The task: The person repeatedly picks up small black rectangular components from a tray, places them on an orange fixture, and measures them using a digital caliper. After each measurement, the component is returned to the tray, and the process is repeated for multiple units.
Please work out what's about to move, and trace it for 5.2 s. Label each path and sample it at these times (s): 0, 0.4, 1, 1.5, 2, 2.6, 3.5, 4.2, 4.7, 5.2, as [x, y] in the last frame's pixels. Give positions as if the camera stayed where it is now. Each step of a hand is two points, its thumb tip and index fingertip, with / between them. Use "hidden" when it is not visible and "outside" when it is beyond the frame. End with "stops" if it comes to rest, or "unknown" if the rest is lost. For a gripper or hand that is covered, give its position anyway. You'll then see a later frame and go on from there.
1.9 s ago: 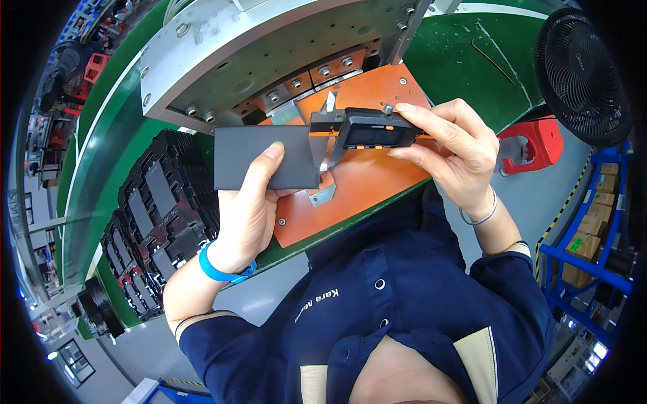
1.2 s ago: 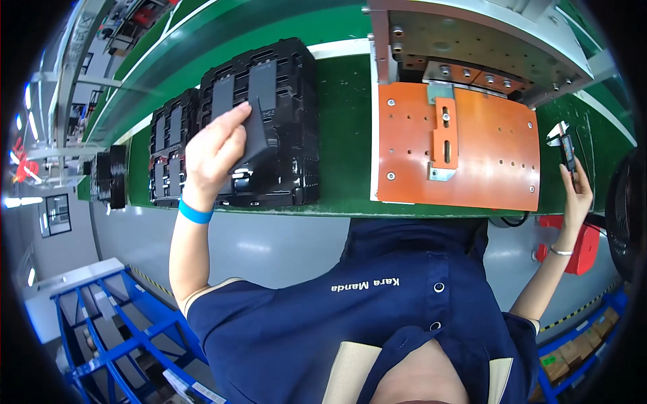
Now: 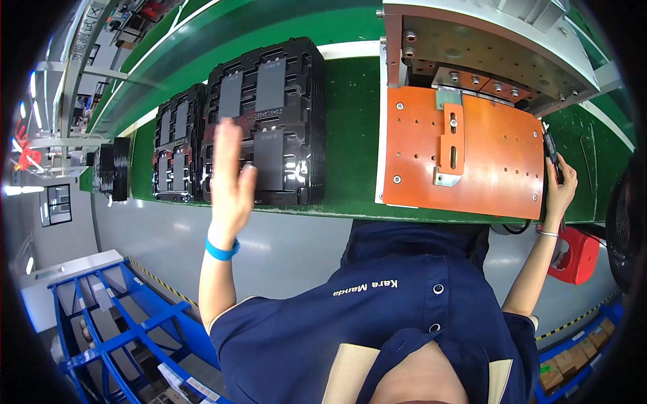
digital caliper: [551, 151] [549, 147] [549, 146] [546, 146] [548, 143] [535, 125] [536, 119] [543, 132] [545, 135] [548, 138]
black rectangular battery cell: [268, 160] [268, 160] [191, 164] [175, 183] hidden hidden hidden [171, 178] stops
black plastic tray: [257, 121] [256, 124] [189, 129] [174, 152] [176, 149] [170, 144] stops
black rectangular battery cell: [231, 96] [231, 96] [167, 104] [158, 133] [160, 132] hidden hidden [159, 131] stops
black rectangular battery cell: [270, 86] [270, 86] [201, 92] [177, 126] [177, 124] hidden hidden [175, 124] stops
black rectangular battery cell: hidden [224, 165] [159, 169] [156, 182] [159, 178] hidden hidden [157, 178] stops
black rectangular battery cell: hidden hidden hidden [227, 100] [227, 100] [227, 100] [227, 100] [227, 100] [245, 100] [264, 100]
left hand: [244, 162]/[230, 128] [206, 163]/[198, 161] [144, 172]/[144, 159] [146, 182]/[144, 180] [198, 150]/[185, 134] [185, 139]/[176, 123] [188, 128]/[177, 117] [195, 136]/[178, 127] [251, 74]/[222, 83] [251, 77]/[231, 85]
right hand: [550, 161]/[558, 153] [549, 161]/[557, 152] [550, 161]/[558, 152] [549, 159]/[556, 151] [550, 159]/[557, 151] [540, 147]/[549, 144] [541, 142]/[552, 139] [556, 152]/[567, 145] [301, 83]/[299, 81] [275, 81]/[271, 81]

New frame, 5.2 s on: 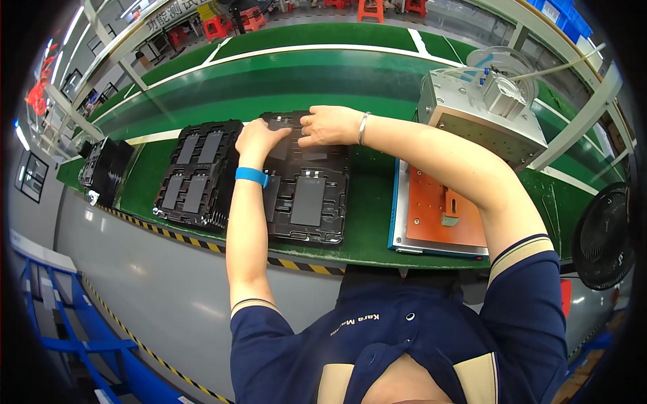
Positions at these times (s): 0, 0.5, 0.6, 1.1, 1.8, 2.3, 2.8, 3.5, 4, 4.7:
black rectangular battery cell: [306, 152] [324, 157] [325, 164] stops
black rectangular battery cell: [314, 147] [418, 189] [457, 201] [464, 206] [460, 212] [454, 212] [453, 210] [450, 212] [456, 205] [263, 119]
left hand: [289, 131]/[266, 133] [318, 144]/[304, 159] [323, 154]/[309, 166] [443, 263]/[464, 221] [436, 272]/[463, 230] [437, 270]/[460, 226] [437, 265]/[458, 224] [438, 261]/[456, 225] [441, 249]/[461, 214] [264, 120]/[261, 111]
right hand: [313, 140]/[309, 139] [430, 192]/[411, 176] [466, 206]/[455, 188] [473, 199]/[470, 185] [466, 199]/[463, 183] [467, 239]/[472, 212] [466, 230]/[472, 209] [465, 231]/[471, 209] [493, 194]/[493, 180] [379, 182]/[373, 173]

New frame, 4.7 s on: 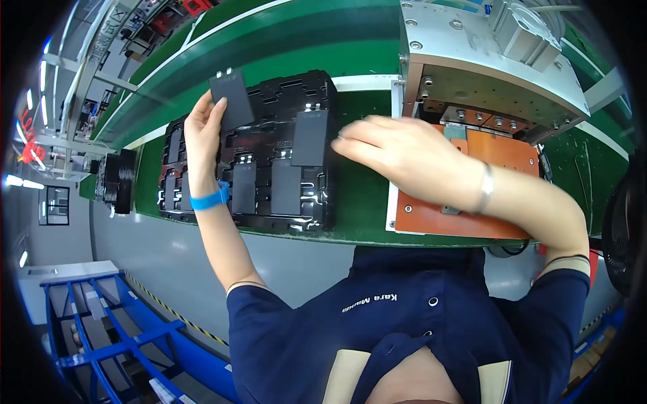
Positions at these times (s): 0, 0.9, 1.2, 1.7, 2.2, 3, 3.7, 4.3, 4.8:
black rectangular battery cell: [309, 137] [496, 188] [481, 187] [480, 190] [479, 190] [478, 168] [477, 173] stops
black rectangular battery cell: [231, 99] [253, 119] stops
left hand: [231, 102]/[229, 91] [223, 89]/[222, 85] [414, 190]/[425, 159] [443, 267]/[480, 218] [444, 266]/[478, 218] [447, 258]/[476, 196] [446, 259]/[472, 203] [446, 258]/[471, 205] unknown
right hand: [365, 159]/[354, 149] [506, 199]/[496, 174] [503, 193]/[497, 176] [494, 166]/[494, 151] [494, 173]/[490, 153] [485, 214]/[491, 186] [485, 218]/[491, 187] stops

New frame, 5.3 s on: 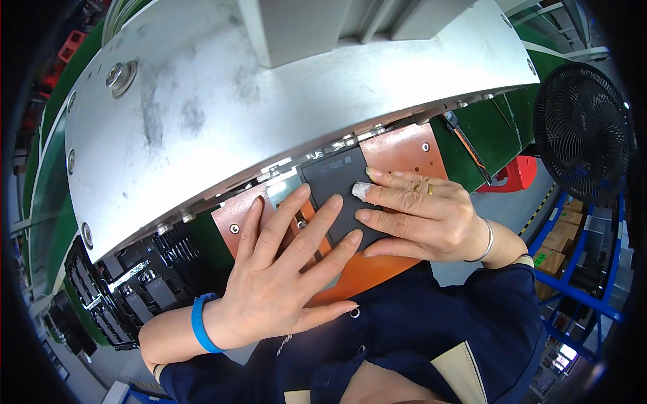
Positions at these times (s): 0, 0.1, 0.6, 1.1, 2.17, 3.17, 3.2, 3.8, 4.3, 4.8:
black rectangular battery cell: [344, 198] [344, 198] [346, 192] [334, 237] [125, 228] [126, 220] [125, 220] [122, 221] [155, 343] [204, 375]
black rectangular battery cell: [139, 308] [139, 308] [139, 308] [139, 308] [144, 312] [151, 235] stops
black rectangular battery cell: [163, 295] [163, 295] [163, 295] [163, 295] [174, 302] [385, 223] [384, 218] [359, 231] [361, 226] [362, 216]
right hand: [376, 252]/[366, 214] [375, 251]/[365, 214] [416, 220]/[391, 154] [364, 250]/[377, 223] [169, 289]/[164, 284] [414, 204]/[385, 195] [412, 201]/[385, 193] [353, 190]/[344, 176] [372, 182]/[345, 167] [373, 177]/[355, 166]

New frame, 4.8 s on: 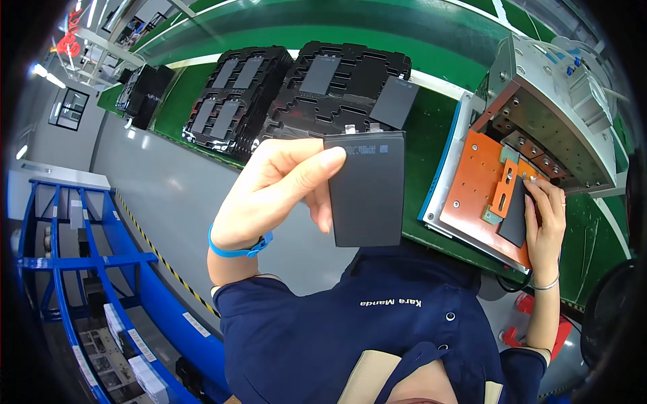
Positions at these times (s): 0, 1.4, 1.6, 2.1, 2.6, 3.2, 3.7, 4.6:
black rectangular battery cell: [366, 189] [368, 80] stops
black rectangular battery cell: [517, 211] [527, 206] [527, 205] [526, 203] [525, 205] [528, 205] [521, 205] [523, 188]
left hand: [330, 150]/[345, 172] [462, 271]/[506, 233] stops
right hand: [531, 199]/[531, 183] [521, 200]/[526, 184] [523, 199]/[529, 183] [524, 202]/[530, 186] [520, 206]/[523, 181] [514, 206]/[512, 182] [508, 247]/[524, 218] [505, 236]/[520, 210]

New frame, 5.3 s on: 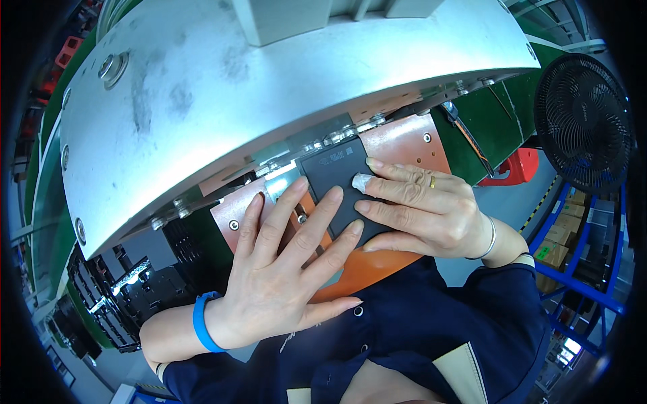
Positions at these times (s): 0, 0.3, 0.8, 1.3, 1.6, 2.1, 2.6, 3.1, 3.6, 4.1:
black rectangular battery cell: [343, 189] [341, 189] [354, 190] [346, 254] [349, 261] [325, 251] [336, 269] [338, 277] [316, 294] [273, 234]
left hand: [354, 304]/[355, 231] [348, 298]/[354, 229] [347, 287]/[355, 227] [353, 268]/[346, 245] [348, 271]/[344, 254] [336, 270]/[332, 246] [342, 285]/[340, 262] [343, 290]/[340, 272] [259, 306]/[301, 280] [283, 229]/[292, 208]
right hand: [374, 242]/[368, 204] [373, 241]/[366, 204] [387, 194]/[378, 138] [399, 232]/[381, 195] [403, 215]/[385, 221] [411, 273]/[390, 218] [403, 223]/[394, 211] [380, 248]/[364, 225] [393, 308]/[385, 308] [465, 133]/[468, 114]

